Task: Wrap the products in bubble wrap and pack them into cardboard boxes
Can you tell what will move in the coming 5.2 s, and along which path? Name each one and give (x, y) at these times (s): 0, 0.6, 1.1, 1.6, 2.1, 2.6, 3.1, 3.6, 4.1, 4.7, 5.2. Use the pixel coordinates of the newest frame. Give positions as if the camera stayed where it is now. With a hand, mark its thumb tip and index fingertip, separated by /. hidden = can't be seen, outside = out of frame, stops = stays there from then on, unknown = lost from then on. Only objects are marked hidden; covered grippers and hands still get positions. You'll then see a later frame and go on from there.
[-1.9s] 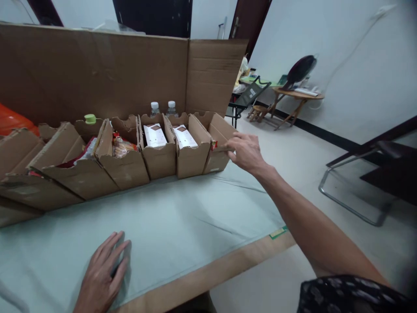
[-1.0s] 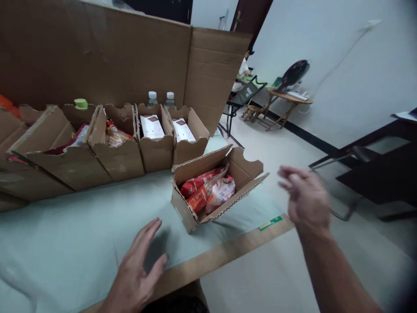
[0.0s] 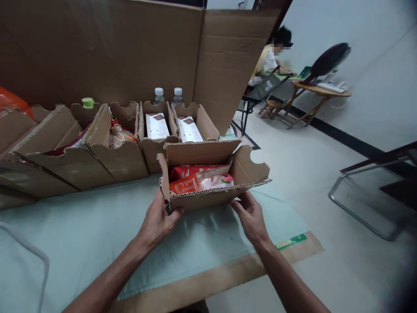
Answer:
cardboard box with red snack packets: (208, 178) (203, 175) (212, 165) stops
bubble wrap sheet: hidden hidden hidden hidden outside outside (46, 304) (109, 224) (119, 227) (118, 224) (112, 234)
left hand: (178, 208)/(176, 195) (170, 210)/(168, 187) (102, 265)/(109, 244) (12, 288)/(19, 269) outside outside (45, 251)/(58, 230) (72, 306)/(73, 255) (99, 256)/(99, 232) (101, 255)/(100, 232) (101, 257)/(107, 236)
right hand: (229, 198)/(229, 189) (229, 205)/(232, 190) (174, 249)/(164, 245) outside outside outside (79, 296)/(57, 311) (127, 245)/(123, 251) (135, 243)/(136, 251) (132, 256)/(121, 252) (128, 243)/(124, 236)

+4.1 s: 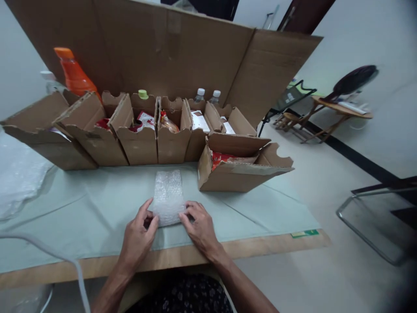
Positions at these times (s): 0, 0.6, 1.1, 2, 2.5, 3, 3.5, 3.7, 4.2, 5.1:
cardboard box with red snack packets: (240, 165) (240, 165) (240, 165) (240, 165) (240, 165) (240, 165) (240, 165) (231, 174) (235, 173) (240, 165)
bubble wrap sheet: (169, 198) (167, 196) (165, 202) (161, 213) (159, 221) (180, 246) (303, 151) (282, 157) (233, 163) hidden
left hand: (157, 215)/(152, 200) (156, 216)/(154, 199) (158, 217)/(160, 203) (152, 219)/(154, 209) (161, 225)/(147, 208) (177, 245)/(170, 212) (219, 181)/(223, 162) (220, 186)/(229, 184) (220, 189)/(227, 185) (215, 188)/(209, 164)
right hand: (181, 212)/(182, 218) (178, 222)/(169, 217) (180, 210)/(175, 205) (171, 226)/(166, 219) (172, 223)/(166, 223) (188, 251)/(179, 236) (319, 153)/(320, 146) (298, 150)/(288, 150) (251, 157)/(245, 156) (246, 158)/(239, 157)

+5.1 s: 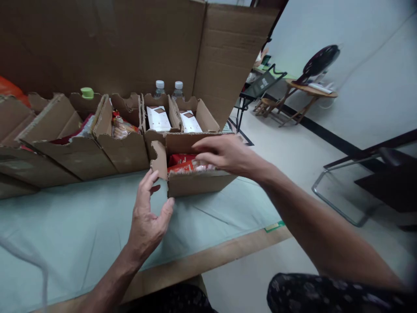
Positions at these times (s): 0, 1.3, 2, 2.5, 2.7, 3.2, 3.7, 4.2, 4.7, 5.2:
cardboard box with red snack packets: (197, 167) (191, 203) (173, 199) (227, 187) (241, 183) (235, 147) (220, 133) stops
cardboard box with white carton: (194, 119) (194, 119) (194, 119) (194, 119) (194, 119) (194, 119) (194, 119) (198, 152) (196, 212) (142, 189)
bubble wrap sheet: hidden (166, 231) (154, 220) hidden hidden hidden hidden hidden hidden hidden
left hand: (169, 199)/(157, 172) (157, 258)/(147, 231) (151, 245)/(136, 220) (222, 268)/(232, 235) (191, 246)/(199, 228) (181, 238)/(190, 229) (181, 238)/(190, 228) (171, 235)/(169, 215) (157, 277)/(151, 254) (122, 225)/(98, 209)
right hand: (202, 159)/(196, 158) (218, 222)/(221, 212) (217, 200)/(208, 187) unknown

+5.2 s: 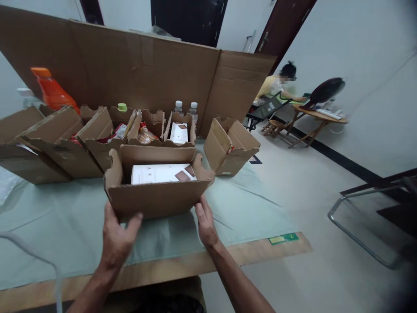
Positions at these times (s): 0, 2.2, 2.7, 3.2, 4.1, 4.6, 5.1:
cardboard box with white carton: (158, 185) (153, 179) (159, 175) (151, 175) (150, 175) (161, 170) (170, 166)
right hand: (199, 203)/(193, 189) (186, 185)/(178, 182) (190, 179)/(184, 179) (115, 198)/(109, 177) (182, 200)/(184, 180) unknown

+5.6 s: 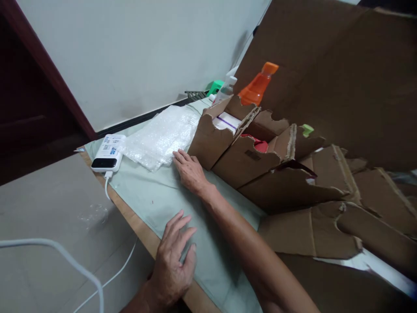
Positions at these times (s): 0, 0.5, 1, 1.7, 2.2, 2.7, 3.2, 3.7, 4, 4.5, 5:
bubble wrap sheet: hidden hidden (150, 149) outside (251, 301) (238, 257) (238, 252) (237, 256) (231, 246) (231, 248) (233, 266)
left hand: (187, 243)/(199, 231) (177, 239)/(184, 227) (173, 231)/(181, 222) (185, 236)/(179, 217) (208, 234)/(193, 195) (212, 275)/(209, 239) (214, 299)/(225, 273) (213, 278)/(216, 257) (212, 269)/(216, 247) (213, 257)/(216, 239) (216, 269)/(217, 242)
right hand: (181, 167)/(171, 163) (192, 180)/(182, 176) (136, 173)/(136, 172) outside outside (261, 304)/(257, 281) outside/(220, 294) outside/(252, 291) (233, 299)/(225, 281) (241, 296)/(236, 275) (251, 301)/(245, 275)

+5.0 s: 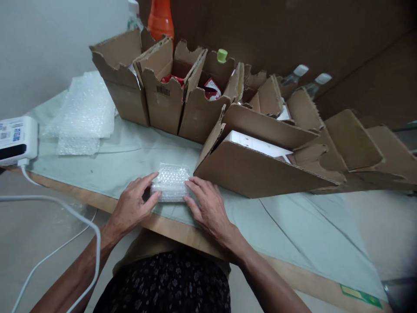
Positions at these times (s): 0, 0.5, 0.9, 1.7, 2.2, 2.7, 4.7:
bubble wrap sheet: (172, 183) (177, 180) (171, 190) (185, 206) (204, 221) (267, 124) (253, 137)
left hand: (158, 190)/(159, 174) (160, 199)/(159, 186) (174, 200)/(171, 186) (177, 207)/(176, 184) (191, 223)/(203, 211) (193, 181)/(191, 173) (203, 179)/(198, 159)
right hand: (186, 197)/(182, 185) (185, 189)/(181, 179) (179, 204)/(176, 201) (188, 213)/(179, 199) (222, 236)/(215, 202) (284, 116)/(279, 114) (295, 137)/(273, 131)

